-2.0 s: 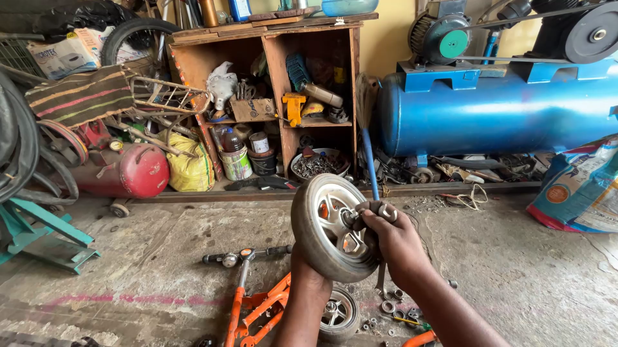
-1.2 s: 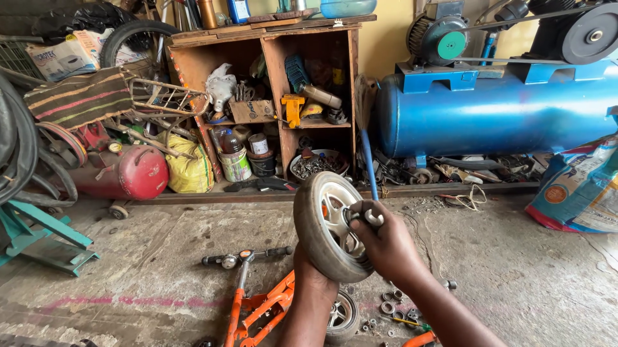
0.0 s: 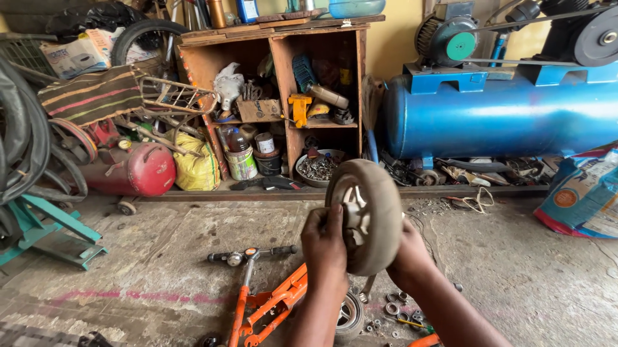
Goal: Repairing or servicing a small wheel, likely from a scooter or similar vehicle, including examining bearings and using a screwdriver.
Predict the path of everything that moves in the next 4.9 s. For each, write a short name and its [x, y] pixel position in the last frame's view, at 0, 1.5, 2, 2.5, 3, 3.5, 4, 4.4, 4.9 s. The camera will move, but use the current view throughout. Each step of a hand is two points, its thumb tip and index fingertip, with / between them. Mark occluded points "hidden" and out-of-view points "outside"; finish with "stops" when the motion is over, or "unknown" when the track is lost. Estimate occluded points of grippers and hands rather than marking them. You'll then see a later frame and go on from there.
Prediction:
small spoked wheel with grey tire: [364, 217] [378, 215] [337, 224] [336, 227] [337, 224] [362, 213] [383, 209] [377, 210] [351, 213]
steel combination wrench: [370, 281] [379, 279] [385, 217] [410, 247] [390, 229] [391, 228] [385, 278] [384, 279] [393, 262]
steel axle bolt: hidden hidden [356, 214] [347, 223] [358, 221] [384, 213] [381, 211] [378, 210] [374, 208]
left hand: [333, 207]/[342, 216] [367, 211]/[363, 211] [325, 217]/[336, 213] [319, 218]/[331, 210] [313, 216]/[330, 208] [336, 207]/[342, 207] [358, 205]/[359, 203] [349, 203]/[352, 208] [328, 210]/[339, 201]
right hand: [377, 224]/[373, 216] [394, 224]/[392, 217] [367, 211]/[367, 204] [376, 212]/[375, 205] [355, 232]/[359, 217] [360, 229]/[368, 205] [386, 217]/[370, 216] [390, 220]/[376, 216] [391, 205]/[373, 205]

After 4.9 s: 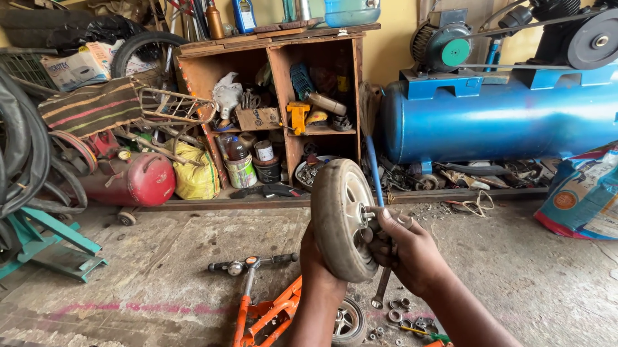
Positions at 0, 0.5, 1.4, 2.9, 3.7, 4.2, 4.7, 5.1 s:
small spoked wheel with grey tire: [345, 221] [382, 209] [394, 209] [362, 210] [319, 221] [315, 222] [314, 223] [317, 215]
steel combination wrench: [387, 270] [374, 279] hidden [375, 267] [389, 251] [386, 251] [385, 252] [391, 266]
steel axle bolt: [368, 215] [374, 210] [383, 201] hidden [367, 193] [367, 203] [376, 203] [382, 210]
left hand: [321, 219]/[333, 208] [361, 215]/[357, 200] [395, 222]/[360, 195] [347, 209]/[358, 211] [312, 240]/[315, 222] [305, 235]/[310, 218] [297, 234]/[309, 220] [313, 224]/[316, 210]
right hand: [384, 212]/[366, 212] [391, 217]/[383, 217] [396, 218]/[380, 214] [395, 207]/[383, 214] [390, 202]/[389, 199] [382, 208]/[381, 206] [388, 204]/[384, 204] [382, 205]/[367, 213]

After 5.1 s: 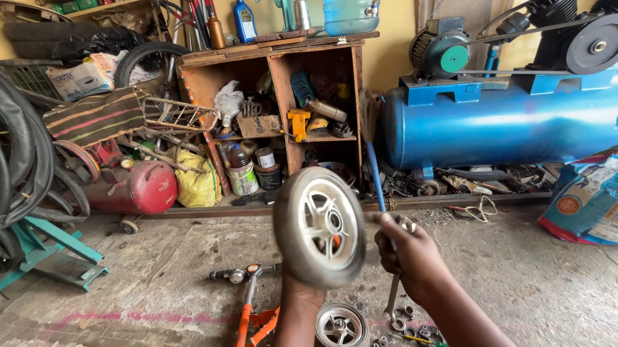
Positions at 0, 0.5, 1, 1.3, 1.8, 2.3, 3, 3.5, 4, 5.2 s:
small spoked wheel with grey tire: [320, 227] [331, 209] [367, 187] [377, 184] [344, 208] [327, 206] [363, 296] [372, 307] [366, 307] [330, 245]
steel combination wrench: [396, 279] [405, 269] [404, 281] [401, 284] [388, 289] [377, 282] outside outside outside [398, 327]
small nut and washer: hidden [316, 212] [290, 227] [295, 232] hidden hidden hidden hidden hidden hidden
left hand: [316, 237]/[319, 222] [333, 221]/[317, 205] [239, 220]/[284, 202] [246, 227]/[286, 201] [326, 224]/[338, 231] [310, 227]/[325, 218] [357, 305]/[361, 311] [371, 316]/[372, 319] [366, 313]/[361, 317] [318, 282]/[317, 247]
right hand: [385, 217]/[371, 225] [364, 242]/[369, 233] [412, 218]/[412, 232] [415, 217]/[415, 232] [383, 225]/[381, 240] [398, 229]/[386, 232] [407, 325]/[404, 331] [402, 329]/[394, 333] [406, 330]/[402, 338] [400, 287]/[401, 287]

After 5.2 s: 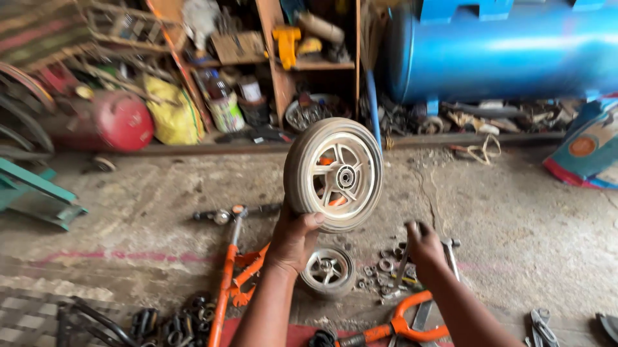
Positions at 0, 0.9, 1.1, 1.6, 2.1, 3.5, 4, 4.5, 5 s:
small spoked wheel with grey tire: [334, 174] [354, 143] [358, 143] [353, 154] [317, 171] [345, 221] [339, 210] [345, 210] [350, 213]
steel combination wrench: [404, 264] [429, 226] [426, 223] [427, 237] [400, 261] [358, 318] stops
green-handled screwdriver: [411, 281] [411, 281] [411, 281] [411, 281] [411, 281] [419, 287] [440, 181] [407, 199] [391, 213]
left hand: [318, 218]/[318, 178] [382, 234]/[342, 158] [274, 161]/[287, 146] [297, 189]/[302, 155] [301, 177]/[291, 158] [312, 238]/[324, 221] [307, 231]/[319, 211] [317, 234]/[325, 208] [321, 237]/[328, 208]
right hand: [407, 223]/[408, 224] [417, 153]/[406, 152] [423, 162]/[403, 147] [427, 171]/[403, 153] [402, 208]/[395, 216] [428, 292]/[437, 289] [449, 161]/[459, 163] [415, 201]/[441, 179] [383, 215]/[404, 195]

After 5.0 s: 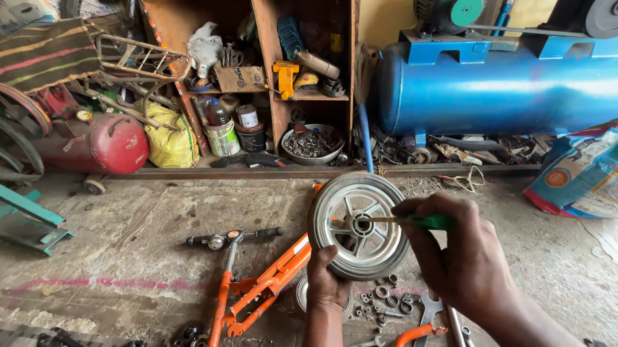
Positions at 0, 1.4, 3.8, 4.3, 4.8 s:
small spoked wheel with grey tire: [360, 226] [363, 228] [419, 217] [416, 216] [422, 212]
green-handled screwdriver: [410, 221] [428, 203] hidden hidden hidden
left hand: [334, 248]/[338, 221] [339, 250]/[339, 225] [431, 224]/[411, 190] [428, 223]/[407, 192] [433, 220]/[412, 187]
right hand: [404, 222]/[424, 203] [418, 202]/[433, 183] [406, 322]/[408, 280] [424, 247]/[421, 206] [410, 283]/[410, 240]

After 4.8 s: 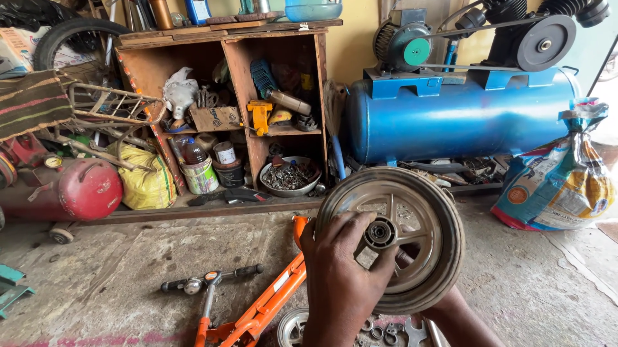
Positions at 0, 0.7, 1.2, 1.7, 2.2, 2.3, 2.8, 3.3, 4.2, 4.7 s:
small spoked wheel with grey tire: [389, 239] [380, 239] [403, 235] [401, 241] [334, 258] [327, 277] [314, 337] outside outside outside
green-handled screwdriver: hidden hidden hidden [386, 260] [365, 267] [370, 278] [387, 338] outside stops
small metal bearing: hidden hidden hidden hidden hidden hidden [385, 336] [364, 337] [331, 236] [328, 235]
left hand: [395, 248]/[373, 217] [387, 247]/[363, 219] [419, 255]/[391, 206] [415, 256]/[389, 220] [326, 258]/[318, 252] [321, 275]/[313, 271] [315, 332]/[302, 330] outside/[313, 339] [322, 234]/[326, 231] [333, 238]/[340, 238]
right hand: [386, 311]/[384, 267] [376, 271]/[376, 246] [404, 240]/[396, 227] [401, 243]/[399, 228] [365, 269]/[364, 264] [371, 282]/[371, 280] outside [369, 346]/[361, 339] [342, 232]/[336, 234] [354, 247]/[359, 220]

